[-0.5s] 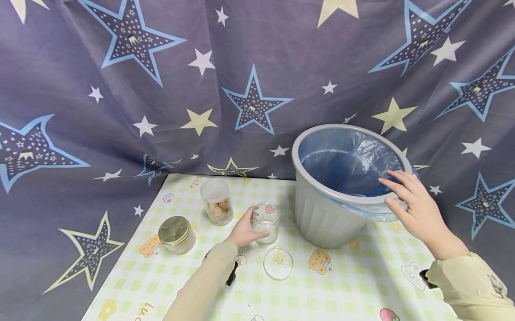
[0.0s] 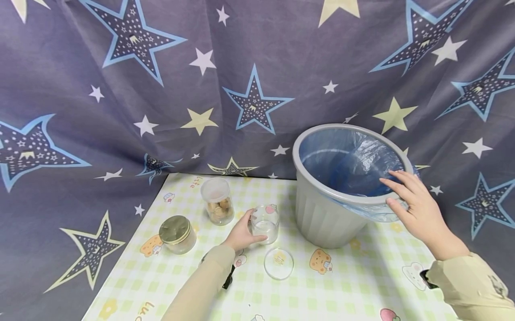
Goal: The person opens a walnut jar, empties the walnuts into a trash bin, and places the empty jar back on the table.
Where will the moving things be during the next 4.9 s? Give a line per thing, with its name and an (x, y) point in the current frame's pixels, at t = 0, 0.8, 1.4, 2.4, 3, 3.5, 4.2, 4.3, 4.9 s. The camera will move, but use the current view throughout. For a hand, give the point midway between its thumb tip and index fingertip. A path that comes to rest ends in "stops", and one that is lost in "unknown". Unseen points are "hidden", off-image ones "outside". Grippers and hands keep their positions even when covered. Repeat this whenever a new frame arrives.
left hand: (255, 221) (255, 221) (253, 223) (232, 223) (212, 222) (205, 213) (207, 205) stops

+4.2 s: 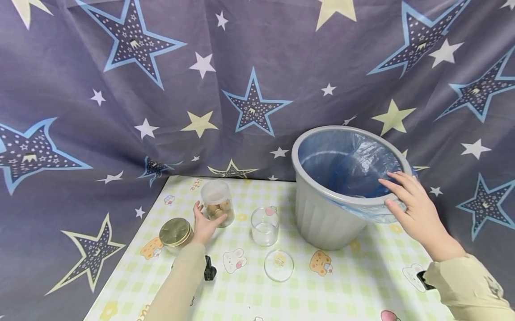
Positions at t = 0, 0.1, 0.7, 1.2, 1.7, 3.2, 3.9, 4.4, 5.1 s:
clear jar of walnuts: (218, 206) (218, 206) (217, 205) (218, 205) (218, 205) (212, 203) (213, 203) (216, 214) (233, 233)
frosted jar lid: (215, 192) (215, 192) (214, 191) (215, 192) (214, 191) (208, 189) (208, 190) (209, 202) (231, 218)
left hand: (207, 207) (207, 207) (210, 205) (213, 203) (214, 203) (209, 201) (210, 202) (212, 215) (230, 229)
right hand: (372, 188) (372, 188) (372, 188) (372, 188) (372, 188) (372, 188) (371, 188) (372, 188) (366, 200)

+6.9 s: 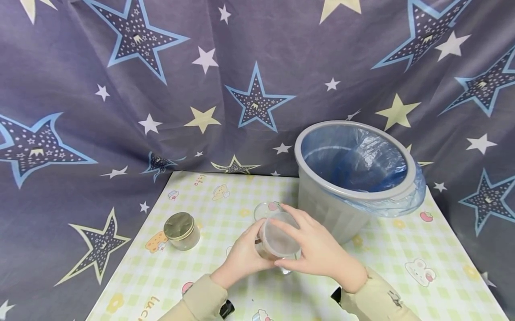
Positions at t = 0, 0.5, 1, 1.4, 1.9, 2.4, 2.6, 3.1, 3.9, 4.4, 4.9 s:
clear jar of walnuts: (273, 241) (273, 245) (272, 247) (270, 246) (269, 249) (272, 251) (272, 252) (275, 259) (272, 260) stops
frosted jar lid: (282, 236) (285, 241) (285, 244) (284, 244) (286, 247) (291, 247) (291, 248) (288, 249) (288, 256) (290, 251) (289, 250)
left hand: (271, 238) (267, 241) (266, 243) (263, 243) (263, 245) (265, 247) (265, 248) (270, 257) (267, 257) stops
right hand: (265, 239) (267, 243) (269, 247) (268, 249) (271, 253) (275, 247) (276, 245) (274, 249) (274, 259) (278, 239) (275, 245)

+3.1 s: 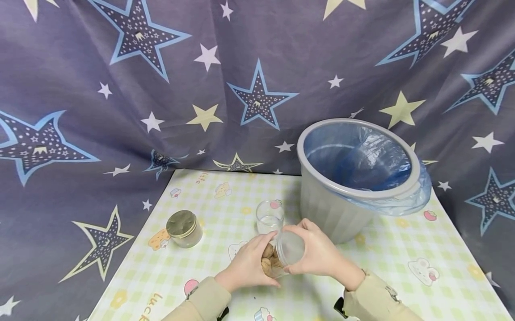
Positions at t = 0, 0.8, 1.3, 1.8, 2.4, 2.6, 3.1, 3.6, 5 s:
right hand: (276, 247) (276, 258) (280, 238) (277, 243) (280, 256) (280, 252) (277, 240) (275, 249) (276, 244)

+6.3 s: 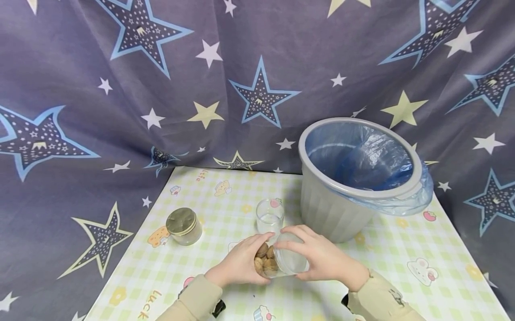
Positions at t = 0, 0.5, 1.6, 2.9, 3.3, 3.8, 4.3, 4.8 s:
clear jar of walnuts: (271, 257) (270, 257) (256, 250) (239, 238) stops
frosted jar lid: (291, 254) (290, 253) (304, 249) (311, 264) stops
left hand: (267, 255) (265, 255) (252, 249) (234, 238) stops
right hand: (277, 261) (277, 261) (291, 248) (302, 261) (303, 261) (304, 262) stops

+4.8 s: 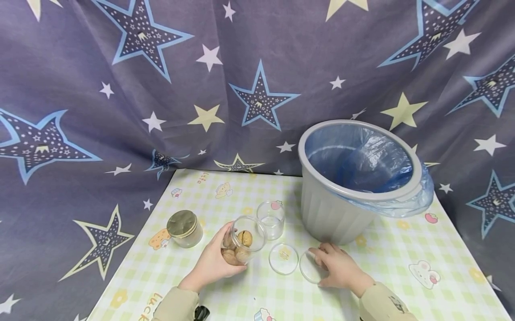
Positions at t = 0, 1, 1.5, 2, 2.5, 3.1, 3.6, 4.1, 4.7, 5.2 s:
clear jar of walnuts: (240, 242) (240, 242) (238, 243) (239, 242) (239, 240) (244, 217) (273, 189) (298, 168) (305, 155) (307, 153)
left hand: (234, 242) (234, 242) (232, 242) (233, 242) (233, 239) (237, 217) (262, 190) (286, 167) (298, 152) (302, 153)
right hand: (308, 264) (304, 232) (358, 197) (380, 189) stops

